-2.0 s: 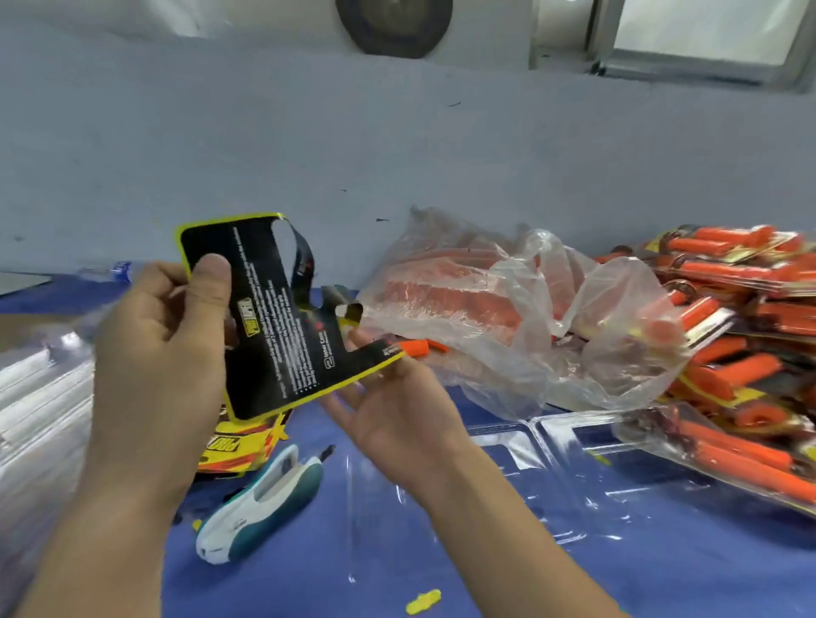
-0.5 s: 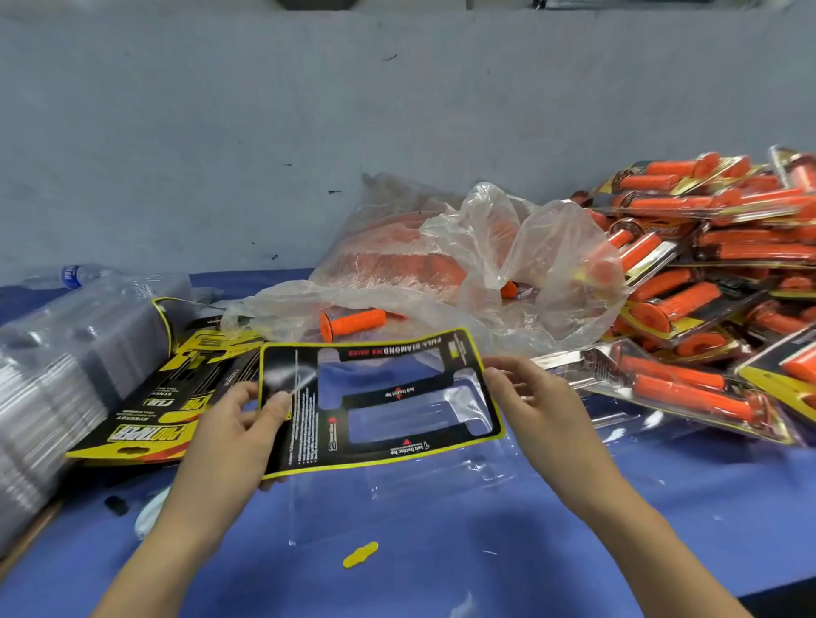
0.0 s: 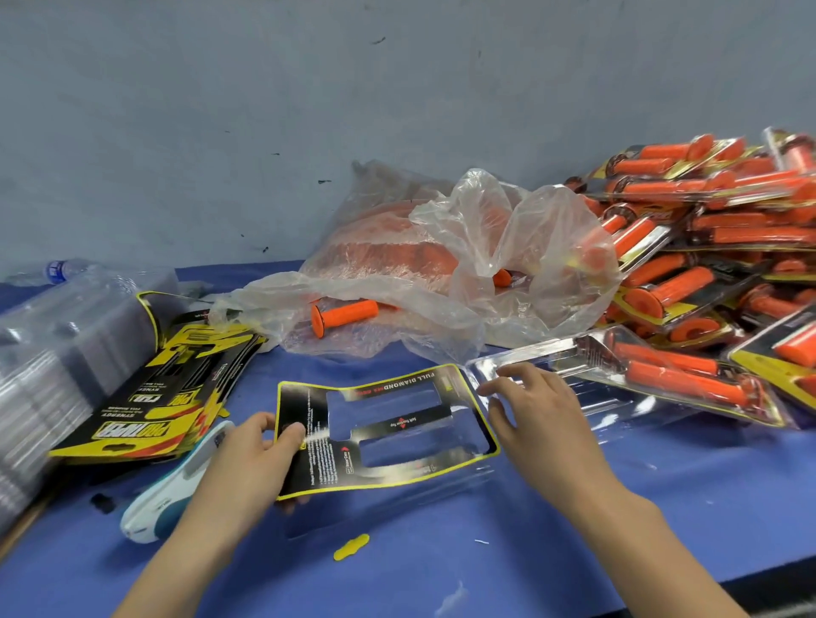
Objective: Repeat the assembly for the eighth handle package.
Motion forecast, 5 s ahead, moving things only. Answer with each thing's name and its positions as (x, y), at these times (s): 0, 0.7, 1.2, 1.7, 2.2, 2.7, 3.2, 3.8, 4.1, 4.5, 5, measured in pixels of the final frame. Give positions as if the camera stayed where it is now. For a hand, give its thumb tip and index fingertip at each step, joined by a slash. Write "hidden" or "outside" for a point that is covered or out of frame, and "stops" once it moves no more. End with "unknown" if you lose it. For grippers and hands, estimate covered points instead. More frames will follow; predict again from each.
black and yellow backing card: (383, 431) (383, 442) (390, 441) (394, 438) (396, 437) (395, 458) stops
orange handlebar grip: (345, 313) (345, 313) (345, 313) (345, 313) (345, 313) (345, 313) (345, 313) (346, 314) (336, 305) (358, 318) (439, 371)
left hand: (297, 424)/(296, 437) (297, 420)/(281, 423) (310, 439)/(314, 425) (295, 458)/(300, 440) (302, 470)/(312, 446) (291, 447)/(292, 414) (305, 393)/(297, 363) (325, 314)/(313, 315) (306, 303)/(309, 324) (306, 306)/(310, 335) (392, 362)/(384, 357)
right hand: (495, 406)/(483, 397) (485, 417)/(478, 409) (487, 414)/(481, 411) (494, 413)/(487, 408) (494, 413)/(489, 407) (497, 401)/(487, 396) (504, 363)/(488, 354) (463, 305)/(450, 296) (466, 301)/(450, 292) (435, 331)/(455, 289) (452, 413)/(449, 369)

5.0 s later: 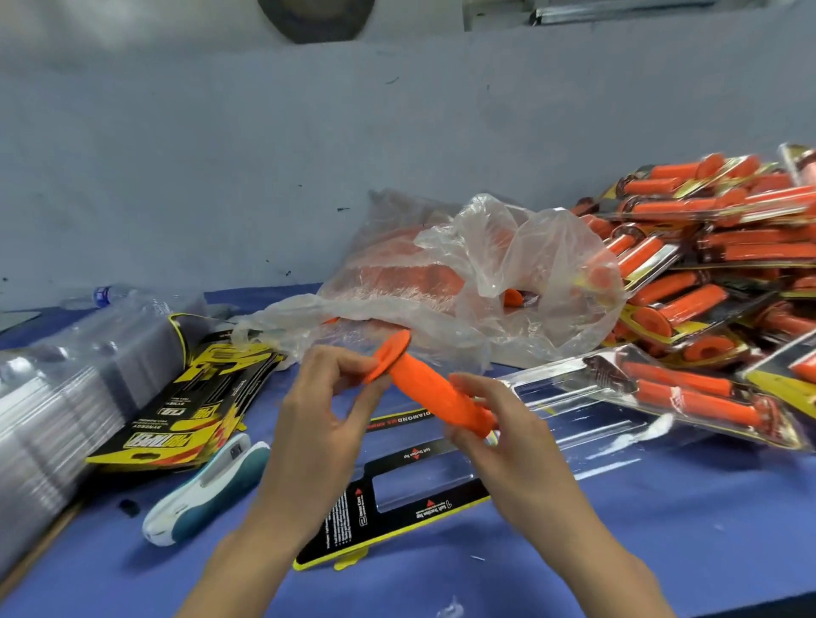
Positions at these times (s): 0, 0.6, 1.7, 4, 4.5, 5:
orange handlebar grip: (433, 387) (445, 364) (399, 438) (422, 438) stops
orange handlebar grip: (514, 298) (514, 298) (514, 298) (535, 303) (517, 292) (464, 350)
left hand: (387, 378)/(380, 373) (401, 351)/(390, 347) (352, 424)/(343, 429) (532, 310)/(522, 311) (495, 294)/(506, 285) (458, 375)/(455, 359)
right hand: (448, 428)/(443, 385) (458, 391)/(462, 343) (480, 434)/(473, 426) (594, 296)/(583, 294) (504, 296)/(508, 286) (460, 364)/(463, 357)

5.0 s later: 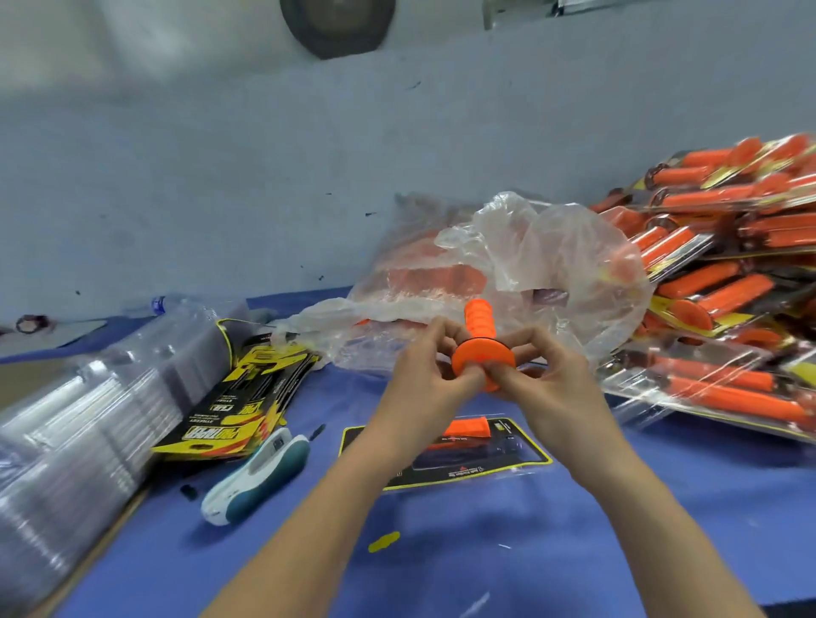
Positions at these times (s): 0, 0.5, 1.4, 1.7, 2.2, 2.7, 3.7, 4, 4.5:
orange handlebar grip: (482, 344) (474, 354) (424, 302) (425, 318) (439, 363) (430, 367) (452, 376) (458, 379) (471, 390)
left hand: (480, 369)/(476, 354) (479, 368)/(478, 360) (432, 343)/(427, 333) (416, 337)/(428, 331) (426, 381)/(425, 346) (420, 389)/(417, 358) (432, 391)/(433, 357) (441, 386)/(444, 355) (454, 400)/(454, 373)
right hand: (482, 359)/(484, 352) (490, 367)/(487, 356) (439, 339)/(447, 328) (461, 330)/(458, 317) (477, 346)/(456, 336) (456, 364)/(444, 332) (485, 365)/(475, 348) (499, 385)/(492, 366) (530, 392)/(511, 417)

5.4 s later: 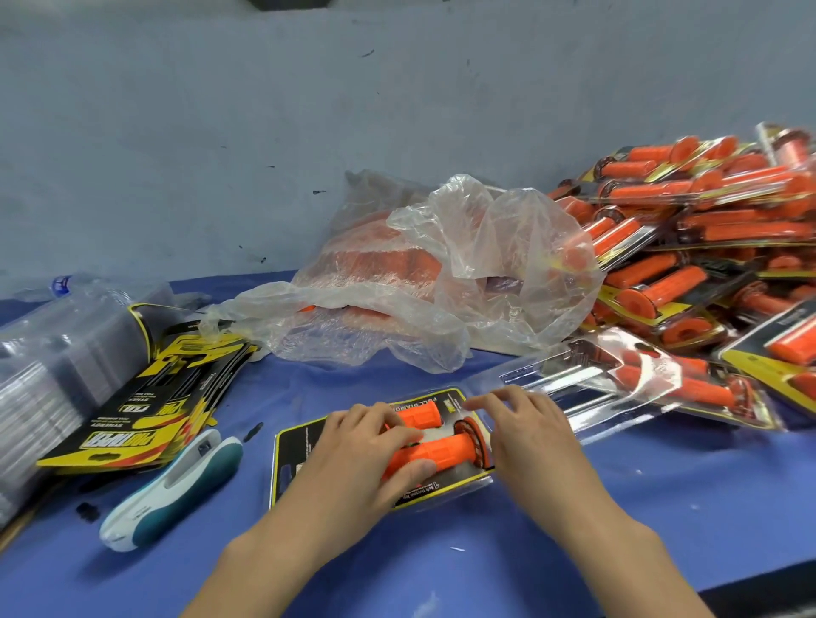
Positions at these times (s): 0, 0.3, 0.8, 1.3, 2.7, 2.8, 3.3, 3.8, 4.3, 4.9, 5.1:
black and yellow backing card: (389, 456) (389, 456) (389, 456) (373, 454) (406, 433) (405, 431) (416, 442) (401, 436) (396, 454) (397, 436) (397, 430)
clear plastic clamshell: (485, 427) (485, 430) (491, 429) (372, 431) (404, 433) (402, 431) (414, 442) (400, 436) (394, 455) (394, 436) (394, 432)
orange handlebar grip: (412, 418) (412, 418) (412, 418) (381, 429) (416, 410) (417, 413) (418, 420) (413, 417) (413, 426) (406, 418) (410, 416)
orange handlebar grip: (436, 454) (421, 462) (421, 462) (409, 462) (424, 448) (421, 446) (440, 459) (424, 455) (397, 474) (369, 451) (371, 445)
left hand: (434, 458)/(429, 434) (305, 418)/(309, 408) (263, 461)/(266, 496) (263, 445)/(266, 480) (315, 478)/(321, 474) (323, 476)/(336, 463) (337, 520)/(360, 482) (374, 483)/(371, 489) (321, 469)/(330, 472) (377, 511)/(371, 508) (368, 508)/(360, 509)
right hand: (492, 432)/(461, 391) (513, 434)/(482, 393) (562, 430)/(621, 442) (432, 470)/(425, 432) (462, 483)/(465, 493) (463, 484)/(459, 486) (486, 486)/(478, 487) (470, 498)/(460, 496) (451, 502)/(455, 489) (399, 500)/(412, 503) (384, 500)/(400, 500)

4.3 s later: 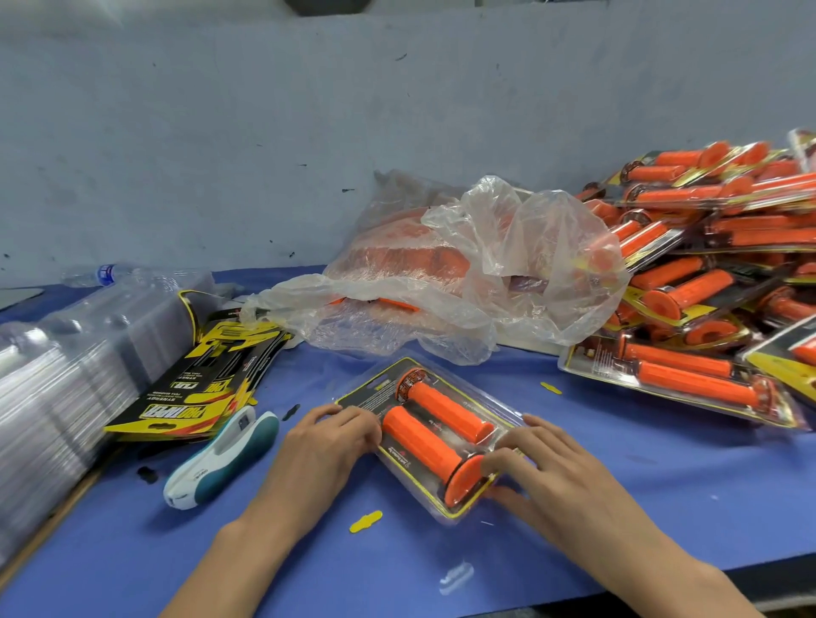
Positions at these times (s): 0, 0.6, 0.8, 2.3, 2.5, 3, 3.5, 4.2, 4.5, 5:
black and yellow backing card: (427, 436) (429, 419) (429, 413) (437, 436) (449, 440) (451, 435) (444, 433) (438, 432) (429, 435) (412, 430)
clear plastic clamshell: (427, 436) (429, 417) (429, 413) (437, 433) (450, 436) (451, 432) (444, 431) (439, 429) (430, 433) (412, 427)
orange handlebar grip: (446, 409) (441, 401) (446, 399) (449, 433) (455, 442) (452, 446) (423, 446) (417, 449) (412, 450) (394, 440)
orange handlebar grip: (431, 452) (407, 429) (408, 424) (401, 423) (411, 422) (412, 419) (400, 414) (395, 414) (392, 413) (383, 402)
left hand: (358, 446)/(368, 448) (416, 481)/(408, 480) (407, 478)/(399, 480) (352, 468)/(356, 472) (362, 488)/(378, 477) (377, 507)/(363, 509) (375, 483)/(376, 480) (386, 477)/(368, 487) (370, 480)/(350, 489) (342, 455)/(325, 469)
right hand: (483, 478)/(487, 466) (435, 474)/(446, 478) (422, 473)/(434, 475) (426, 493)/(436, 501) (403, 495)/(415, 502) (413, 486)/(419, 496) (429, 475)/(434, 484) (430, 470)/(447, 487) (445, 469)/(462, 487) (475, 463)/(488, 480)

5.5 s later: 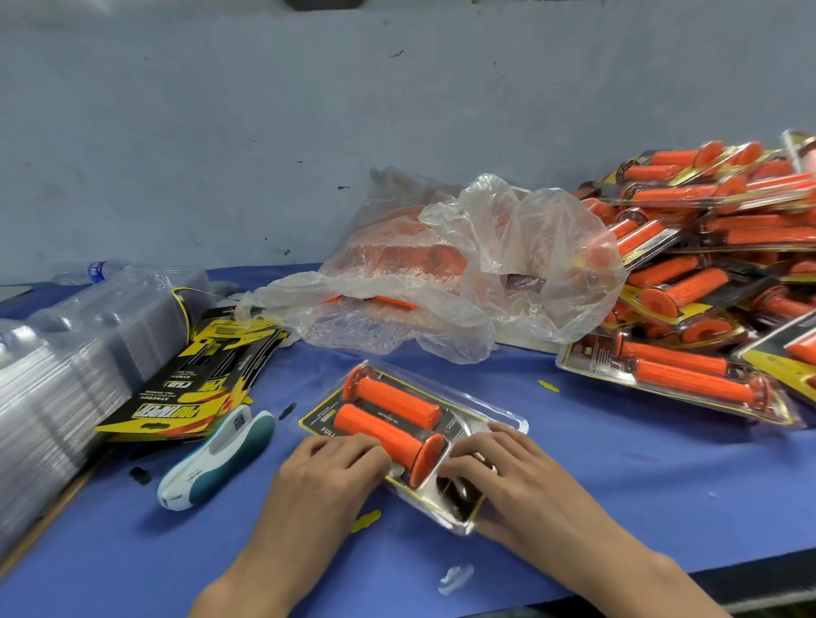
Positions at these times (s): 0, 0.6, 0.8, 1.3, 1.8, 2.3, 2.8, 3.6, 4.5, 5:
black and yellow backing card: (408, 440) (412, 426) (420, 429) (429, 439) (413, 426) (416, 425) (407, 420) (480, 403) (435, 415) (431, 414)
clear plastic clamshell: (411, 437) (412, 426) (420, 429) (429, 438) (413, 425) (416, 424) (407, 419) (480, 403) (435, 413) (431, 413)
orange handlebar grip: (386, 438) (385, 420) (399, 411) (420, 408) (426, 406) (424, 404) (426, 403) (496, 389) (442, 396) (439, 395)
orange handlebar grip: (394, 399) (413, 392) (442, 397) (466, 423) (443, 434) (443, 437) (448, 437) (519, 416) (458, 431) (455, 431)
left hand: (371, 476)/(381, 481) (435, 528)/(422, 513) (385, 499)/(382, 506) (340, 465)/(361, 462) (334, 467)/(339, 464) (325, 458)/(332, 459) (466, 461)/(459, 471) (277, 428)/(291, 429) (407, 465)/(404, 464) (408, 465)/(398, 466)
right hand: (453, 503)/(445, 476) (437, 487)/(429, 484) (438, 503)/(431, 485) (407, 483)/(408, 485) (481, 455)/(483, 447) (490, 462)/(495, 468) (482, 465)/(492, 469) (563, 441)/(568, 446) (474, 462)/(471, 465) (459, 452)/(466, 463)

